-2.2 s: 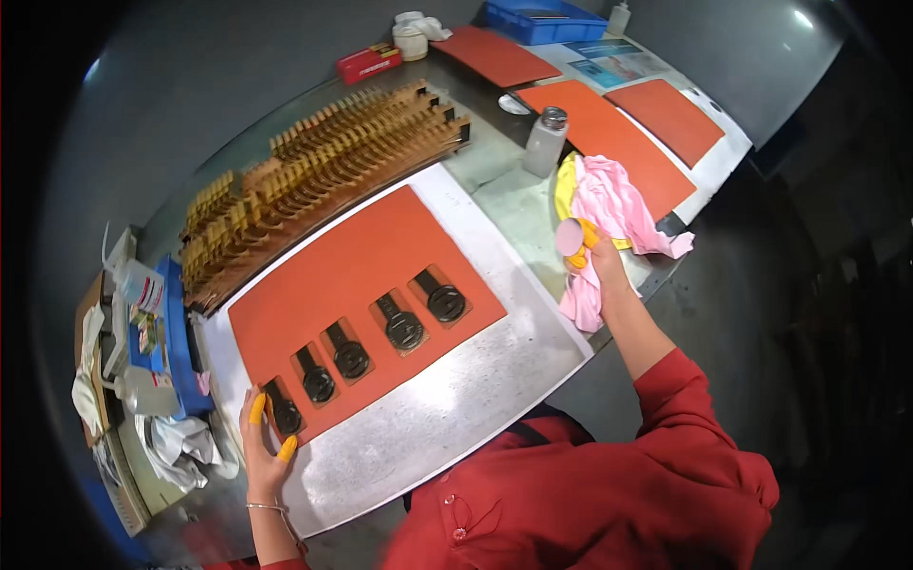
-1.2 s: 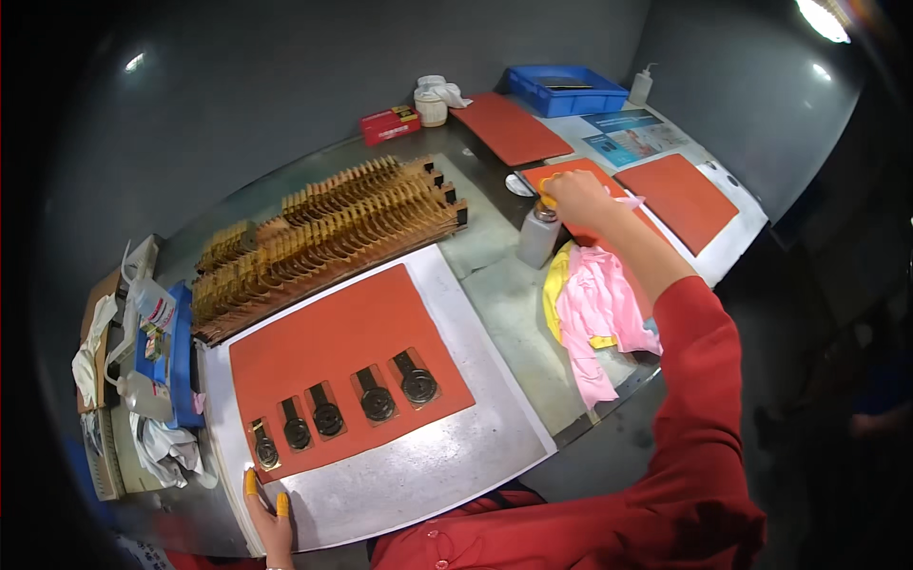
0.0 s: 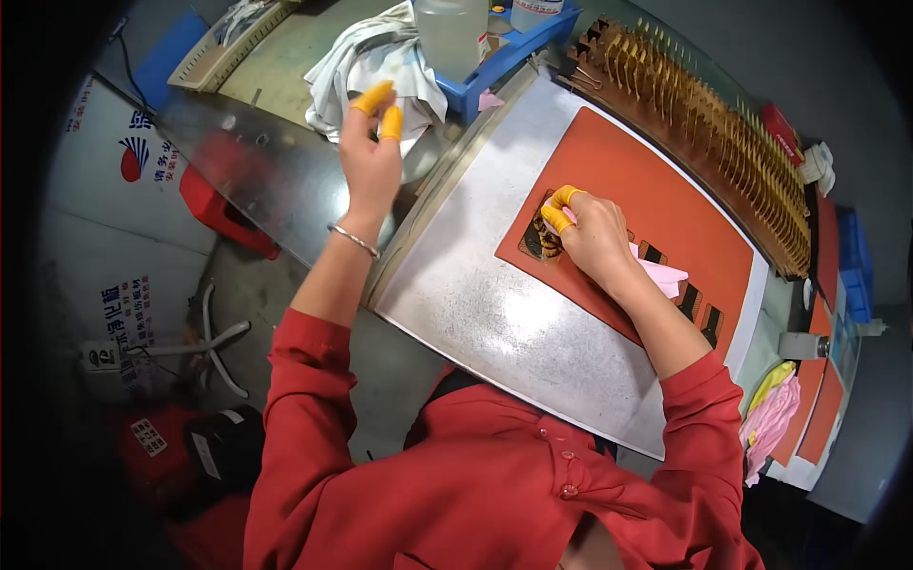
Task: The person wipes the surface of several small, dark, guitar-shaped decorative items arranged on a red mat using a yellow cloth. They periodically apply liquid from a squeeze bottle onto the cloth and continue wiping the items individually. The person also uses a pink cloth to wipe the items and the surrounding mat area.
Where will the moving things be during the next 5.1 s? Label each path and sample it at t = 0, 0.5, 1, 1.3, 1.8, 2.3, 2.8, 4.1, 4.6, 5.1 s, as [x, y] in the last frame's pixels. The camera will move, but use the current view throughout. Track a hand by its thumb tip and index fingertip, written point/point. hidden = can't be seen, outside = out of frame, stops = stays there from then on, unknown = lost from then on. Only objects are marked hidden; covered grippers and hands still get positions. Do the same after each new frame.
small pink wiping cloth: [653, 274] [648, 286] [646, 292] [648, 284] [636, 251] [645, 295] [656, 286] [662, 267] [652, 277] [648, 270]
left hand: [396, 115]/[391, 90] [390, 82]/[375, 56] [392, 86]/[377, 61] [392, 89]/[375, 65] [392, 83]/[379, 59] [399, 85]/[374, 60] [400, 88]/[365, 66] unknown
right hand: [552, 212]/[559, 212] [550, 226]/[556, 222] [548, 242]/[553, 240] [550, 223]/[561, 221] [561, 217]/[568, 216] [550, 237]/[558, 234] [553, 229]/[562, 232] [554, 224]/[563, 223] [547, 254]/[550, 250] [546, 255]/[545, 250]

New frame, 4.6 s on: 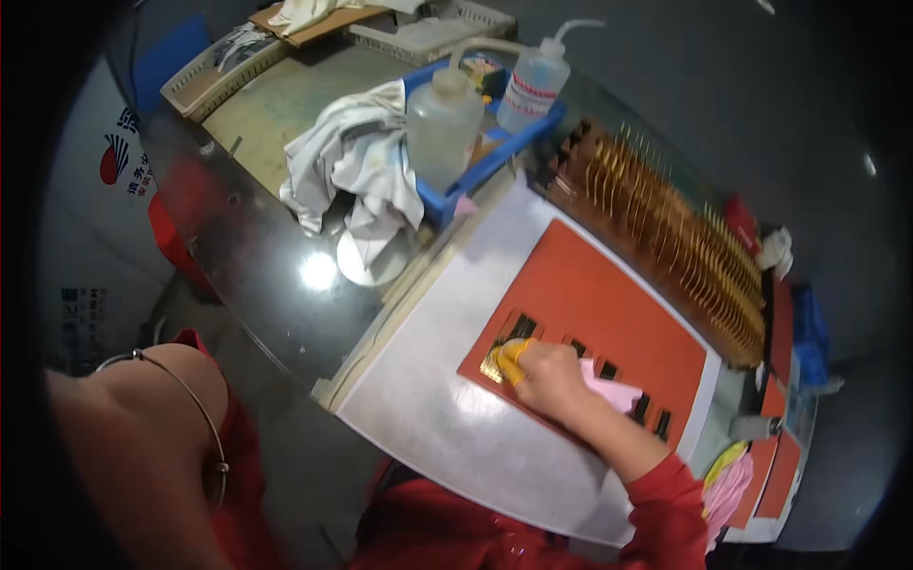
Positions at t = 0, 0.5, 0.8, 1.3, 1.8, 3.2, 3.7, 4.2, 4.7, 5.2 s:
small pink wiping cloth: [609, 389] [605, 381] [587, 335] [539, 157] [532, 165] [617, 378] [600, 413] [608, 410] [608, 402] [614, 415]
right hand: [508, 363]/[511, 360] [507, 364]/[507, 359] [549, 263]/[548, 260] [560, 70]/[541, 67] [543, 69]/[528, 57] [521, 326]/[531, 321] [507, 355]/[513, 352] [518, 358]/[524, 355] [514, 344]/[519, 341] [516, 364]/[526, 362]

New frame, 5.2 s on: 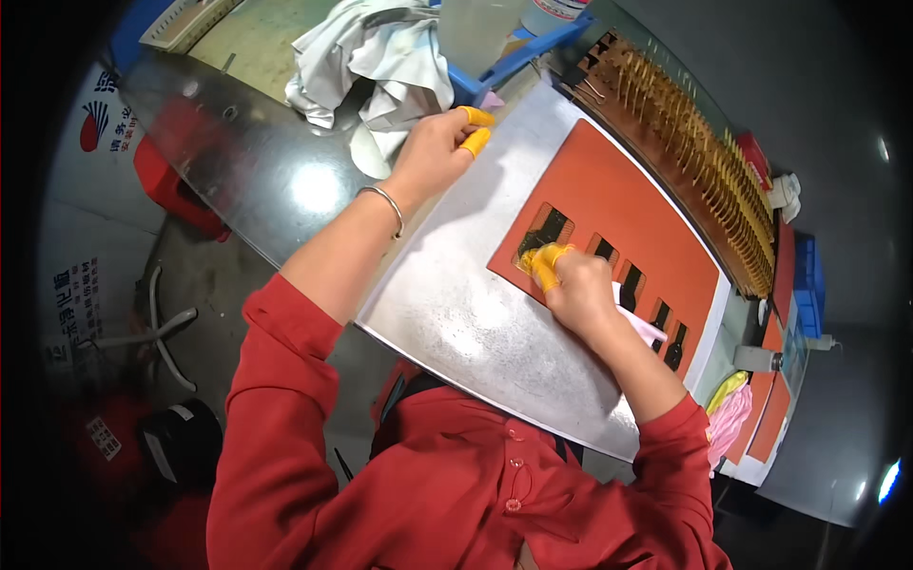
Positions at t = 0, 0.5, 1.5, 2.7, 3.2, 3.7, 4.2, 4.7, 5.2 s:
small pink wiping cloth: [639, 323] [642, 321] [641, 290] [650, 288] [643, 283] [635, 278] [653, 324] [644, 291] [650, 293]
right hand: [541, 267]/[551, 265] [550, 268]/[552, 261] [547, 240]/[552, 240] [555, 242]/[559, 232] [557, 224]/[561, 218] [564, 245]/[576, 250] [563, 265]/[567, 261] [552, 233]/[557, 226] [563, 221]/[568, 219]

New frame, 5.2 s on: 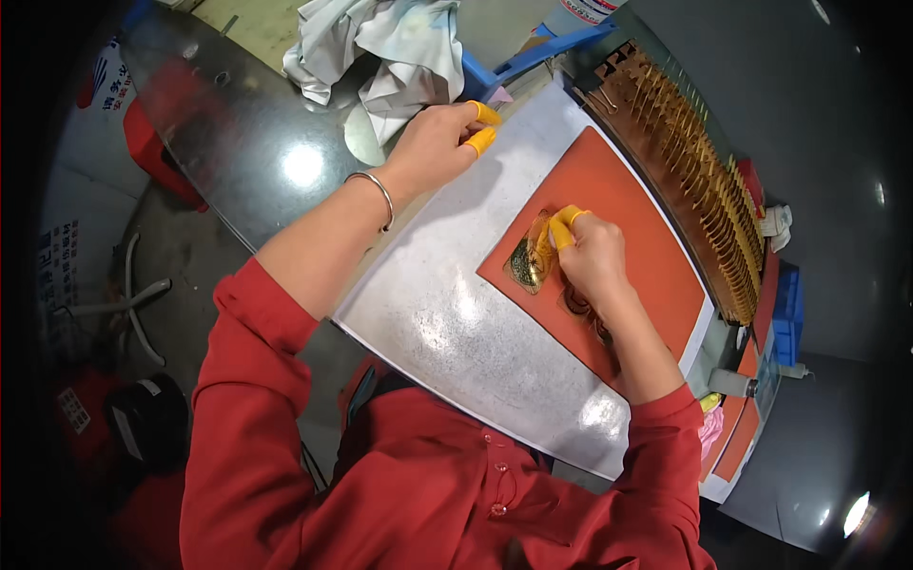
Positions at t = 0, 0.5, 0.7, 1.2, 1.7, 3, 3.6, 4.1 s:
small pink wiping cloth: [637, 312] [643, 314] [645, 315] [640, 303] hidden [615, 254] [644, 317] [673, 210]
left hand: [484, 136]/[487, 124] [482, 138]/[485, 126] [482, 139]/[486, 126] [485, 137]/[489, 124] [481, 135]/[486, 122] [483, 136]/[486, 123] [480, 139]/[484, 125] [435, 14]/outside
right hand: [555, 230]/[561, 228] [559, 229]/[564, 227] [559, 238]/[562, 234] [551, 240]/[551, 234] [562, 218]/[565, 215] [540, 218]/[543, 215] [543, 260]/[541, 254] [693, 138]/[685, 139]

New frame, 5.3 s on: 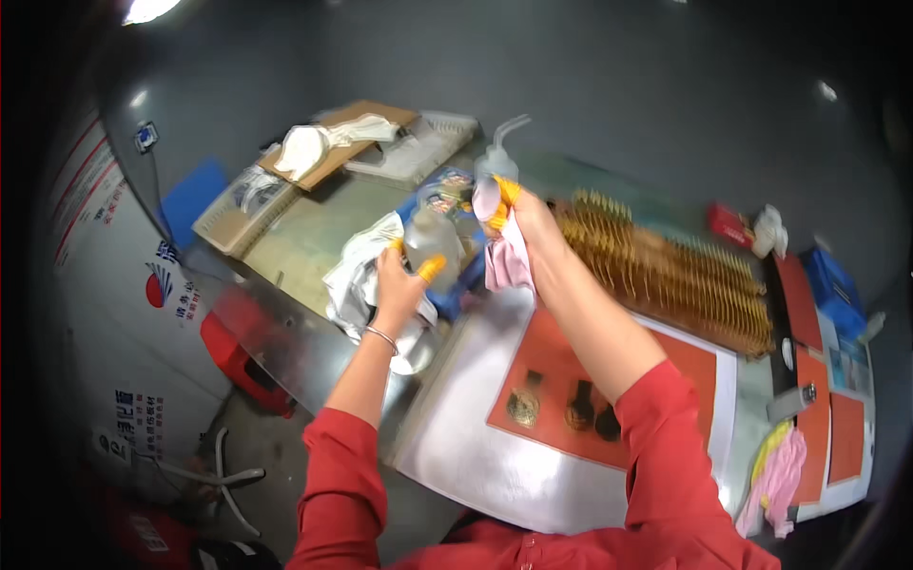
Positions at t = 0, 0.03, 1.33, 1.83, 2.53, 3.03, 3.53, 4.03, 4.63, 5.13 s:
small pink wiping cloth: [504, 247] [508, 251] [653, 425] [654, 422] [630, 398] [632, 406] [651, 420] [654, 410] [654, 424] [641, 392]
translucent unlabelled squeeze bottle: [432, 239] [430, 243] [430, 271] stops
left hand: [437, 259]/[401, 234] [436, 264]/[397, 236] [515, 366]/[507, 321] [487, 343]/[487, 321] [484, 342]/[483, 324] [482, 340]/[482, 323] [479, 337]/[481, 322] stops
right hand: [494, 168]/[483, 181] [502, 174]/[492, 189] [567, 389]/[574, 384] [573, 397]/[573, 392] [568, 391]/[571, 388] [572, 394]/[576, 390] [569, 411]/[573, 407] [573, 401]/[572, 398] [579, 416]/[579, 413] [578, 400]/[580, 397]

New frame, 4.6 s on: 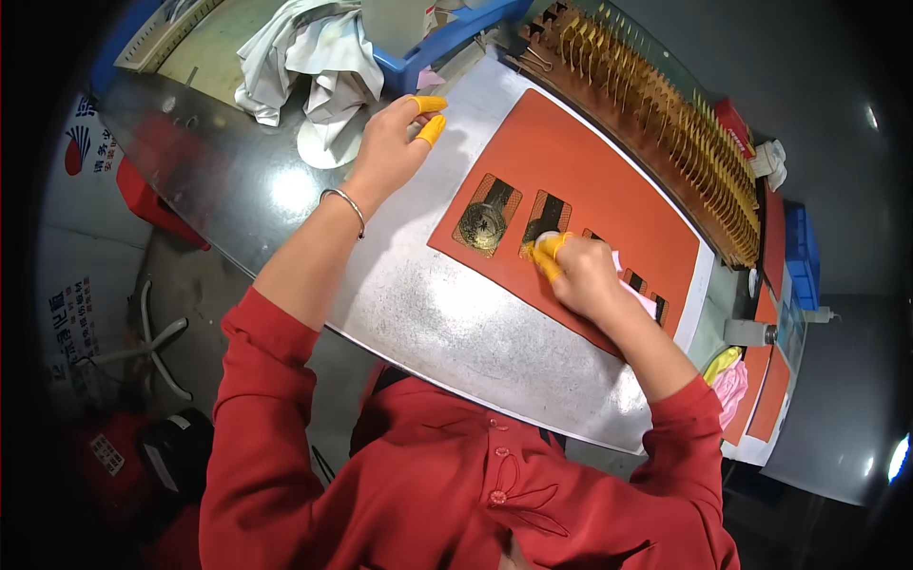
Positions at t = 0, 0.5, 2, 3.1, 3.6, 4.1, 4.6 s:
small pink wiping cloth: [636, 298] [629, 253] [631, 256] hidden hidden [618, 281] hidden
right hand: [548, 259]/[548, 255] [549, 239]/[553, 236] [560, 241]/[562, 239] [560, 207]/[564, 206] [570, 203]/[571, 197] [531, 261]/[528, 256] [552, 206]/[555, 204]

